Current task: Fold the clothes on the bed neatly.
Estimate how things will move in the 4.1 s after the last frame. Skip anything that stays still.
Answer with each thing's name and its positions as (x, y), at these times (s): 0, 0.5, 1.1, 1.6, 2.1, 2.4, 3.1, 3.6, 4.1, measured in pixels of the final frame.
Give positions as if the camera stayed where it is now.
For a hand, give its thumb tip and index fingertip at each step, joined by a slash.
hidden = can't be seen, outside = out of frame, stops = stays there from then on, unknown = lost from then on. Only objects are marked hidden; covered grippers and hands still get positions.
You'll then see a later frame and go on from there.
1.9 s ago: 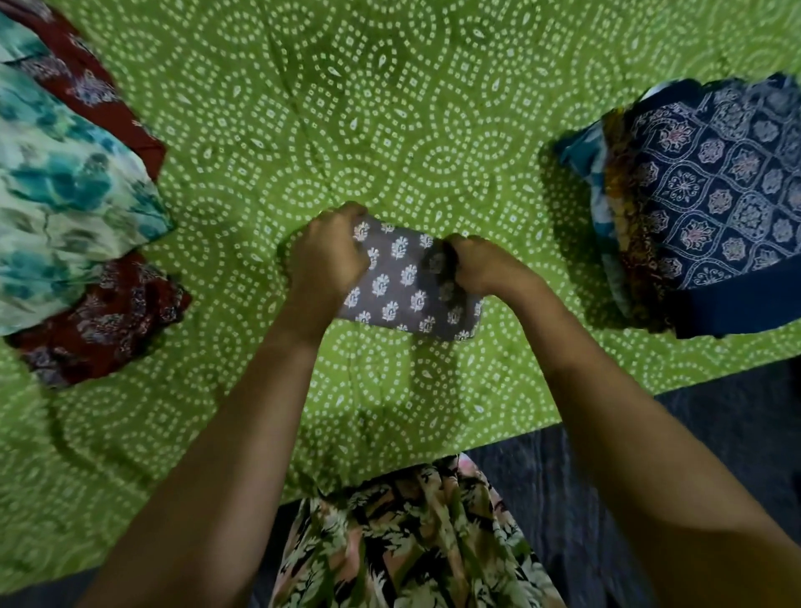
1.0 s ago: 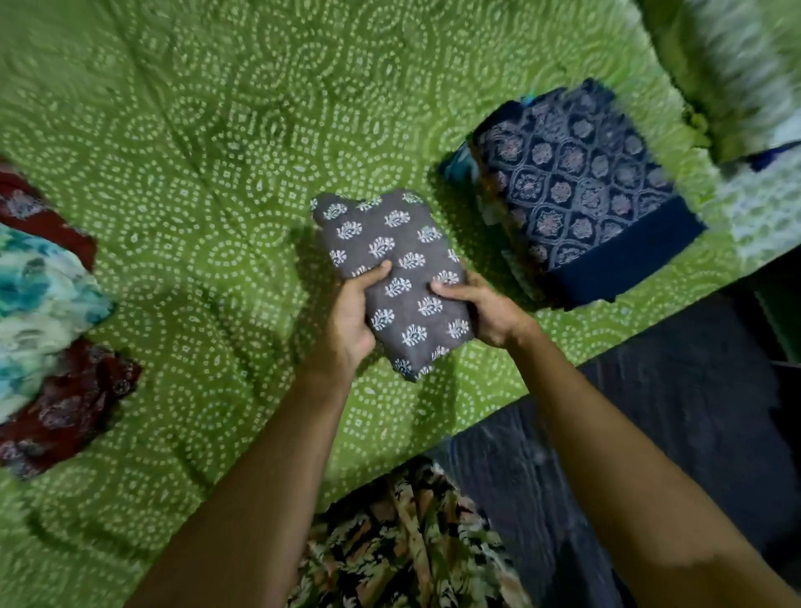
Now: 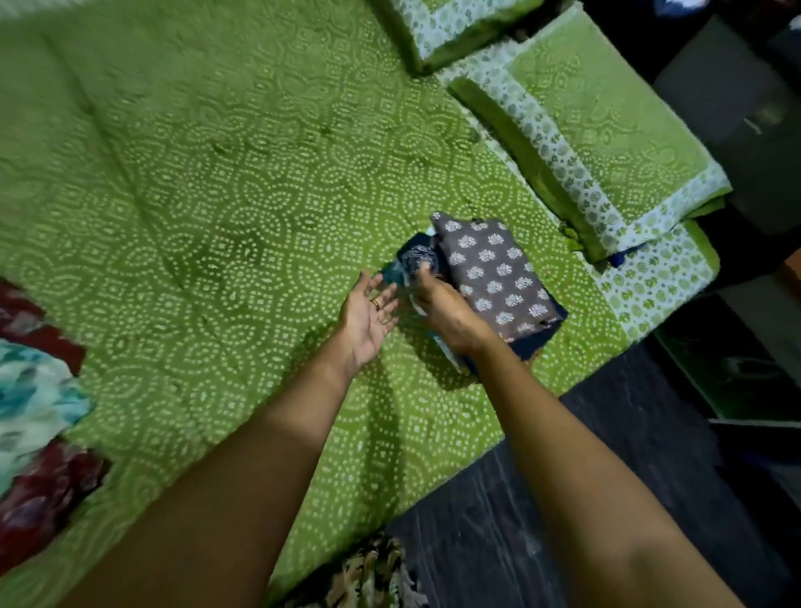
white and teal floral garment: (31, 401) (31, 401) outside outside outside outside outside outside outside
left hand: (368, 270)/(387, 276) outside outside outside outside outside unknown
right hand: (416, 267)/(401, 277) (31, 324)/(46, 342) outside outside/(3, 437) outside outside unknown

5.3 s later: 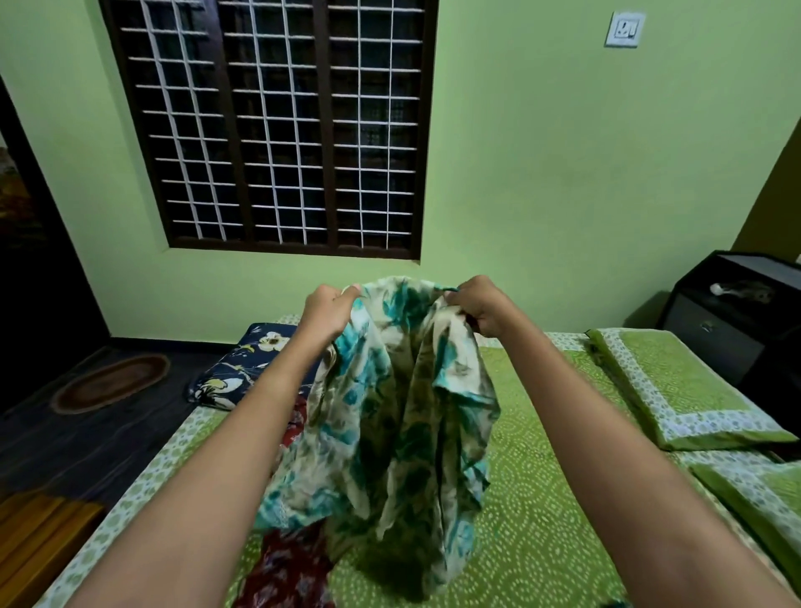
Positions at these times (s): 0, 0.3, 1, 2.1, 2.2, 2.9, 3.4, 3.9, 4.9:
white and teal floral garment: (394, 426) (366, 453) (358, 421) (412, 424) (417, 423) (409, 450) (369, 430) (402, 429) (454, 323)
left hand: (358, 282)/(344, 309) (410, 301)/(382, 328) (307, 308)/(321, 311) (360, 341)/(363, 312) (363, 350)/(360, 325) (371, 338)/(372, 344) (348, 335)/(341, 327) (355, 308)/(356, 309) (413, 291)/(418, 282)
right hand: (444, 299)/(452, 303) (398, 313)/(393, 312) (423, 289)/(427, 284) (456, 276)/(469, 265) (456, 277)/(469, 267) (468, 325)/(474, 307) (448, 318)/(469, 327) (473, 318)/(488, 318) (523, 281)/(527, 280)

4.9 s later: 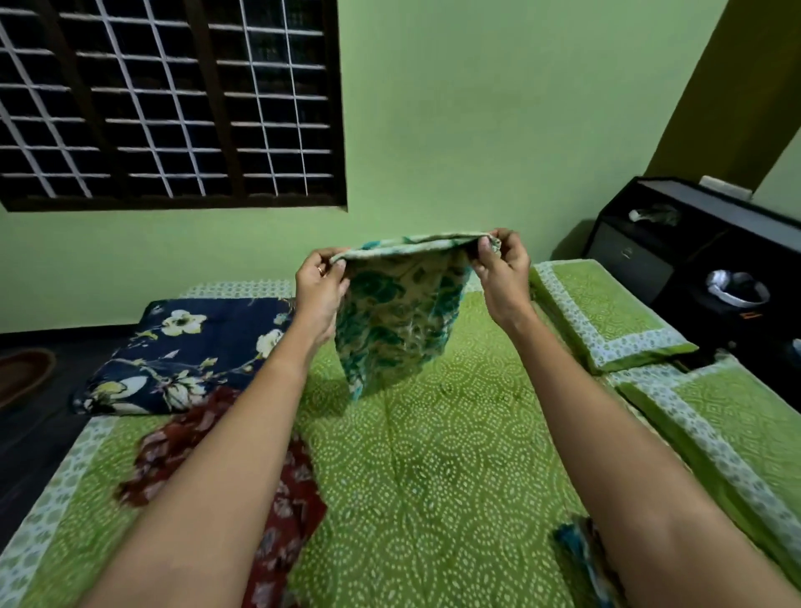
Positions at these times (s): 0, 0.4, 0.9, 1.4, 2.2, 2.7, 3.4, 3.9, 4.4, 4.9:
white and teal floral garment: (398, 303) (415, 458) (423, 563) outside (418, 598) (410, 585) (421, 594) (431, 598) (430, 597) (430, 604)
left hand: (341, 266)/(346, 256) (363, 505)/(364, 499) outside outside (347, 590)/(340, 582) (345, 546)/(342, 552) (370, 537)/(365, 537) (442, 533)/(436, 521) outside outside
right hand: (477, 242)/(482, 242) (495, 489)/(497, 490) outside outside (381, 561)/(388, 551) (392, 518)/(397, 528) (413, 555)/(413, 540) (461, 551)/(460, 540) outside outside

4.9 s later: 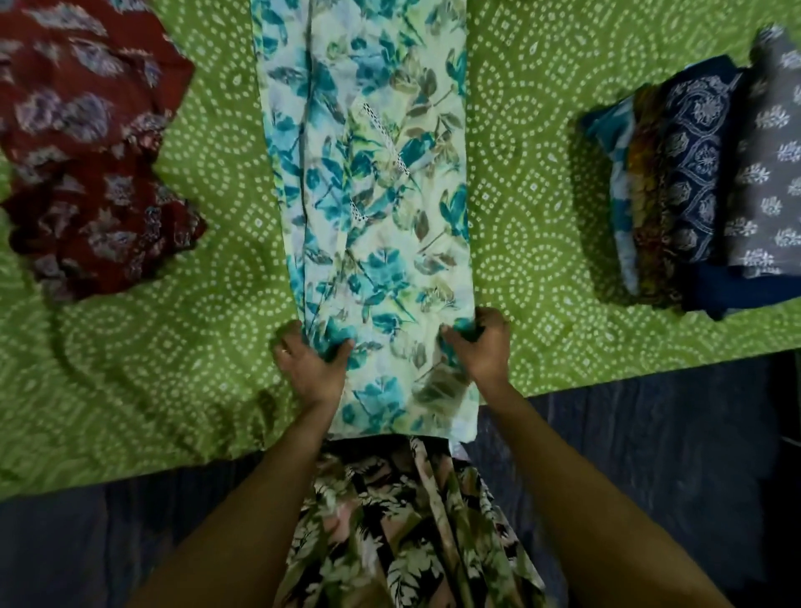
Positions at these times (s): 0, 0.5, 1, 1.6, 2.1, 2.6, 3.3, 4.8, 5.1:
white and teal floral garment: (378, 201) (378, 222) (368, 153) (369, 155) (395, 236) (395, 203) (399, 206) (377, 233) (379, 226)
left hand: (350, 340)/(300, 331) (354, 385)/(347, 383) (276, 246)/(313, 242) (317, 295)/(347, 236) (324, 343)/(345, 333) (384, 261)/(383, 230) (360, 299)/(384, 230) (368, 289)/(360, 299) (359, 255)/(355, 253)
right hand: (442, 327)/(473, 315) (446, 368)/(442, 360) (499, 239)/(496, 238) (439, 274)/(409, 230) (471, 332)/(465, 338) (455, 223)/(446, 190) (438, 313)/(425, 259) (433, 213)/(488, 204) (429, 210)/(454, 216)

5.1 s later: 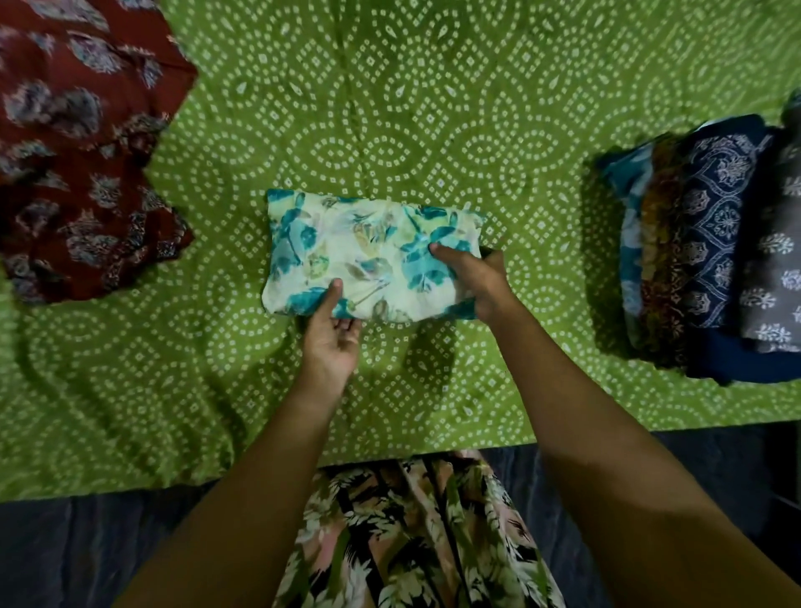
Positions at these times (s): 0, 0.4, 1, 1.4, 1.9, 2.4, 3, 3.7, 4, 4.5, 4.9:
white and teal floral garment: (373, 257) (543, 206) outside outside outside stops
maroon patterned garment: (81, 132) (81, 132) (81, 132) (81, 132) (81, 132) (81, 132) outside hidden hidden hidden hidden
left hand: (350, 284)/(346, 281) (463, 205)/(465, 176) outside outside/(771, 208) (326, 48)/(351, 55) outside (39, 228)/(48, 237) outside unknown
right hand: (428, 244)/(454, 250) (552, 254)/(580, 234) outside outside (499, 34)/(466, 59) outside/(39, 104) (131, 219)/(145, 207) outside unknown

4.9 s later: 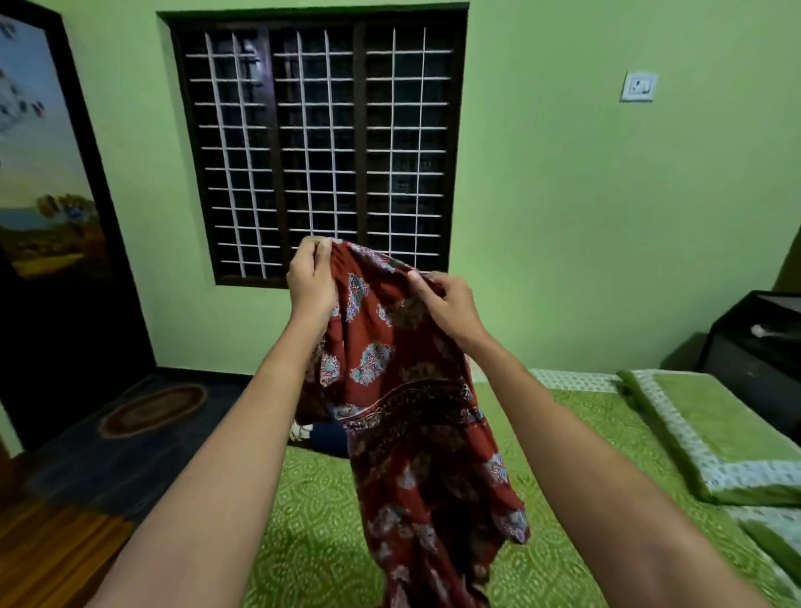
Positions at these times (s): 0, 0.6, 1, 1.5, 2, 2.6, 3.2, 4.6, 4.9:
maroon patterned garment: (413, 420) (390, 450) (397, 426) (415, 435) (417, 496) (414, 493) (405, 460) (461, 467) (458, 462)
left hand: (323, 240)/(335, 251) (363, 294)/(368, 303) (346, 365)/(356, 395) (388, 404)/(391, 423) (353, 365)/(360, 382) (313, 342)/(318, 354) (419, 320)/(424, 338) (432, 378)/(441, 337) (424, 400)/(427, 365)
right hand: (407, 278)/(414, 299) (430, 279)/(404, 302) (438, 272)/(399, 293) (452, 276)/(425, 305) (462, 370)/(472, 381) (496, 350)/(492, 366) (406, 323)/(411, 313) (445, 358)/(446, 354) (473, 343)/(473, 338)

